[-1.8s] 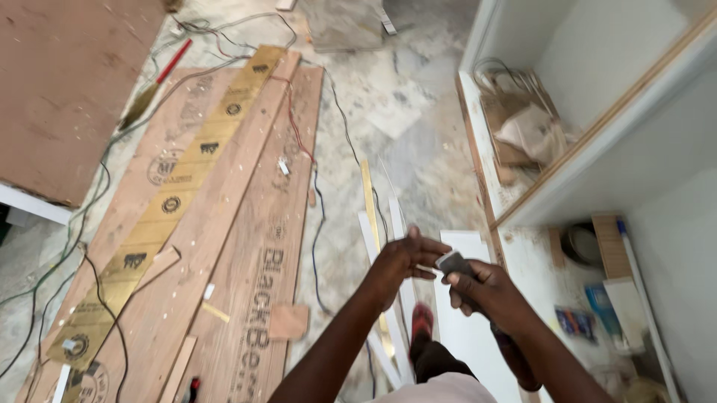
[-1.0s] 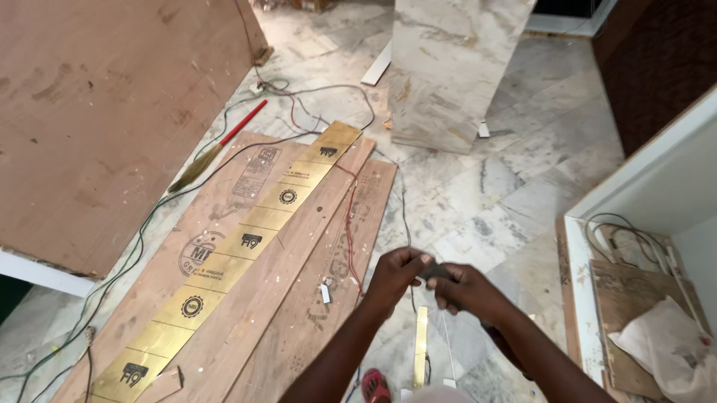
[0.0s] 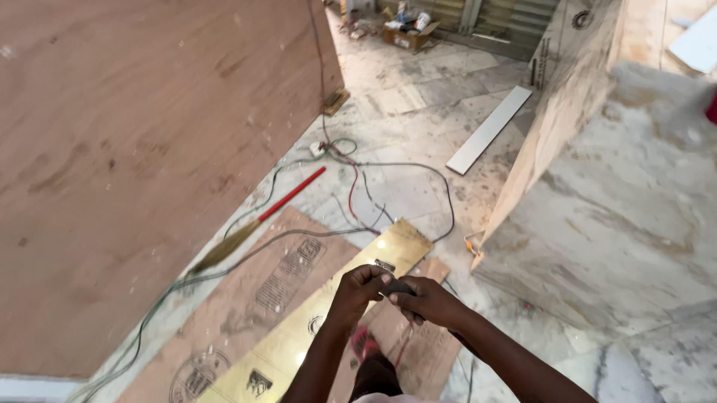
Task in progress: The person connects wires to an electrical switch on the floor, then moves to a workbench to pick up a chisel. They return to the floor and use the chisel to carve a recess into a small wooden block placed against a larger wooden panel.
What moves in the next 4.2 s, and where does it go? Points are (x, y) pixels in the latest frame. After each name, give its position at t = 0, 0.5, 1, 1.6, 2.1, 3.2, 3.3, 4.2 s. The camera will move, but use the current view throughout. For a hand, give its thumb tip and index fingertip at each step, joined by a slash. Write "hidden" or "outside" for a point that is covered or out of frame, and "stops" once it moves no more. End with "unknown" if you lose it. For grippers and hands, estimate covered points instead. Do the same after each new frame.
wooden-handled chisel: (431, 316) (427, 159) (461, 36) outside hidden outside outside (359, 10)
left hand: (385, 271)/(388, 274) (365, 152)/(364, 155) (399, 56)/(395, 63) (389, 7)/(389, 11) (419, 26)/(414, 33) (449, 23)/(451, 29) (449, 21)/(451, 26) (368, 12)/(366, 15)
right hand: (390, 296)/(396, 302) (397, 137)/(395, 140) (446, 18)/(445, 26) outside (452, 29)/(454, 31) outside outside (345, 3)/(345, 8)

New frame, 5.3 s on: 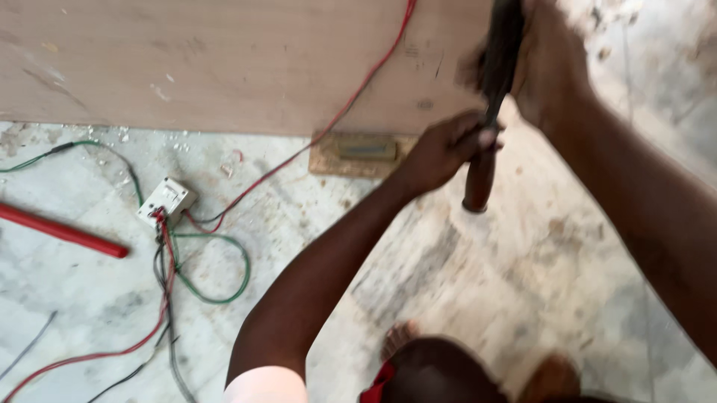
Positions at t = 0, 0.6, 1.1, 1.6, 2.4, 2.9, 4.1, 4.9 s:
wooden-handled chisel: (494, 103) (458, 220) (481, 220) (492, 221) (492, 229) (484, 233) (454, 220) (425, 206)
sharpening stone: (366, 149) (366, 149) (366, 149) (371, 148) (482, 173) (470, 187) (432, 202) (403, 197)
small rectangular wooden block: (364, 158) (364, 158) (364, 158) (364, 158) (364, 158) (372, 160) (400, 202) (396, 202)
left hand: (489, 140)/(498, 133) (486, 228)/(460, 210) (347, 232)/(328, 204) (359, 167)/(361, 149) (469, 176)/(473, 159) (366, 180)/(365, 141) (397, 195)/(369, 183) (403, 229)/(394, 191)

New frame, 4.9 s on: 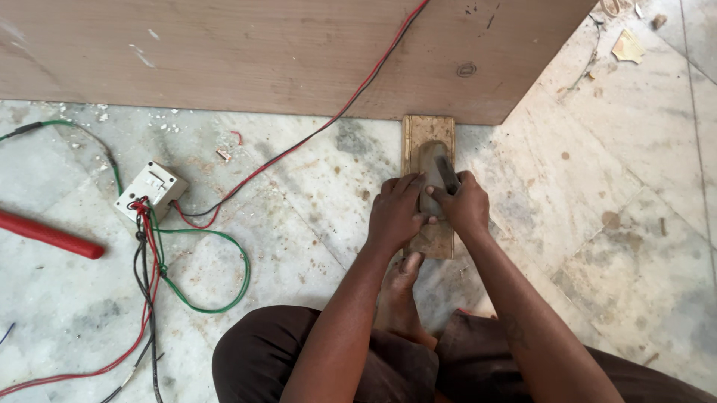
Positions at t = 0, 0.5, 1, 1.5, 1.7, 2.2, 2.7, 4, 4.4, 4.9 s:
wooden-handled chisel: (456, 196) (528, 244) (511, 240) (537, 212) (537, 205) (532, 195) (531, 201) (533, 226) (534, 234) (533, 223)
left hand: (433, 222)/(422, 177) (432, 216)/(418, 182) (456, 197)/(457, 190) (445, 222)/(446, 204) (452, 242)/(447, 202) (441, 231)/(443, 189) (432, 238)/(440, 186) (419, 253)/(444, 208) (420, 257)/(442, 215) (429, 257)/(441, 204)
right hand: (430, 190)/(456, 183) (485, 221)/(497, 213) (464, 222)/(473, 209) (460, 204)/(459, 183) (457, 200)/(453, 187) (451, 190)/(450, 178) (445, 193)/(451, 187) (448, 209)/(446, 201) (451, 221)/(446, 202) (454, 211)/(453, 194)

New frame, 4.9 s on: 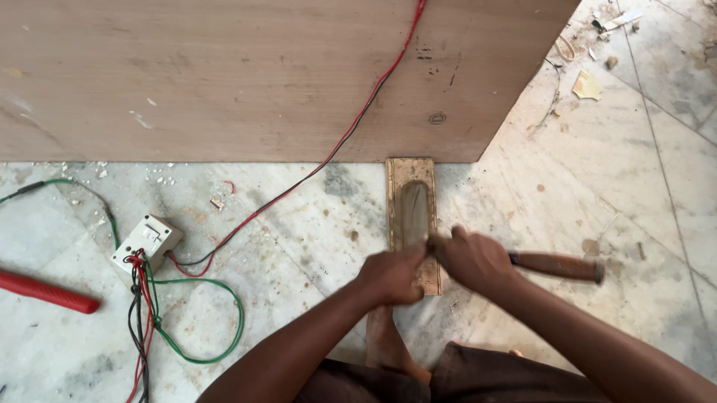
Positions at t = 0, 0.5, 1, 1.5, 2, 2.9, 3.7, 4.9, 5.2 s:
wooden-handled chisel: (512, 257) (506, 240) (502, 224) (503, 210) (502, 214) (501, 212) (502, 217) (515, 262) (509, 225)
left hand: (416, 294)/(425, 241) (416, 278)/(421, 233) (420, 263)/(423, 213) (429, 248)/(429, 196) (431, 253)/(425, 196) (440, 248)/(427, 202) (436, 257)/(429, 206) (429, 305)/(428, 247) (433, 271)/(428, 220)
right hand: (437, 248)/(436, 231) (434, 233)/(432, 229) (432, 217)/(433, 211) (438, 204)/(439, 197) (431, 207)/(435, 196) (435, 209)/(434, 195) (434, 213)/(432, 200) (441, 255)/(439, 244) (437, 219)/(436, 214)

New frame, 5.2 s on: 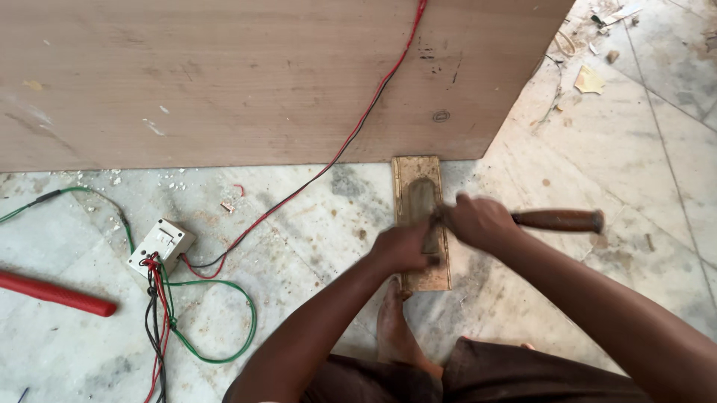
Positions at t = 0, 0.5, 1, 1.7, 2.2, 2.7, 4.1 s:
wooden-handled chisel: (515, 218) (520, 240) (520, 263) (509, 203) (511, 218) (517, 235) (528, 260)
left hand: (440, 267)/(434, 216) (437, 295)/(436, 238) (436, 309)/(430, 242) (441, 251)/(435, 197) (448, 262)/(433, 204) (451, 287)/(435, 228) (447, 311)/(440, 244)
right hand: (443, 214)/(442, 210) (443, 239)/(441, 234) (444, 251)/(445, 242) (443, 206)/(446, 199) (449, 215)/(448, 209) (452, 236)/(447, 225) (461, 255)/(454, 242)

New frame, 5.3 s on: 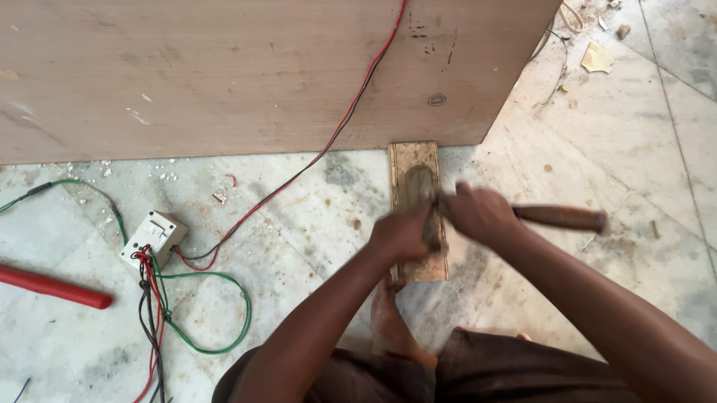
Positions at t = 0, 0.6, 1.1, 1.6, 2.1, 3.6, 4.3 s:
wooden-handled chisel: (516, 213) (524, 228) (519, 204) (527, 258) (526, 250) (535, 252) (535, 259)
sharpening stone: (421, 203) (421, 203) (421, 203) (420, 203) (381, 185) hidden hidden
left hand: (441, 254)/(429, 196) (441, 295)/(424, 233) (435, 260)/(429, 200) (441, 238)/(409, 211) (358, 186)/(371, 190) (445, 221)/(443, 185) (430, 208)/(430, 211)
right hand: (443, 208)/(442, 199) (444, 238)/(443, 235) (442, 214)/(443, 203) (497, 206)/(492, 202) (499, 198)/(493, 192) (458, 239)/(478, 198) (452, 246)/(465, 211)

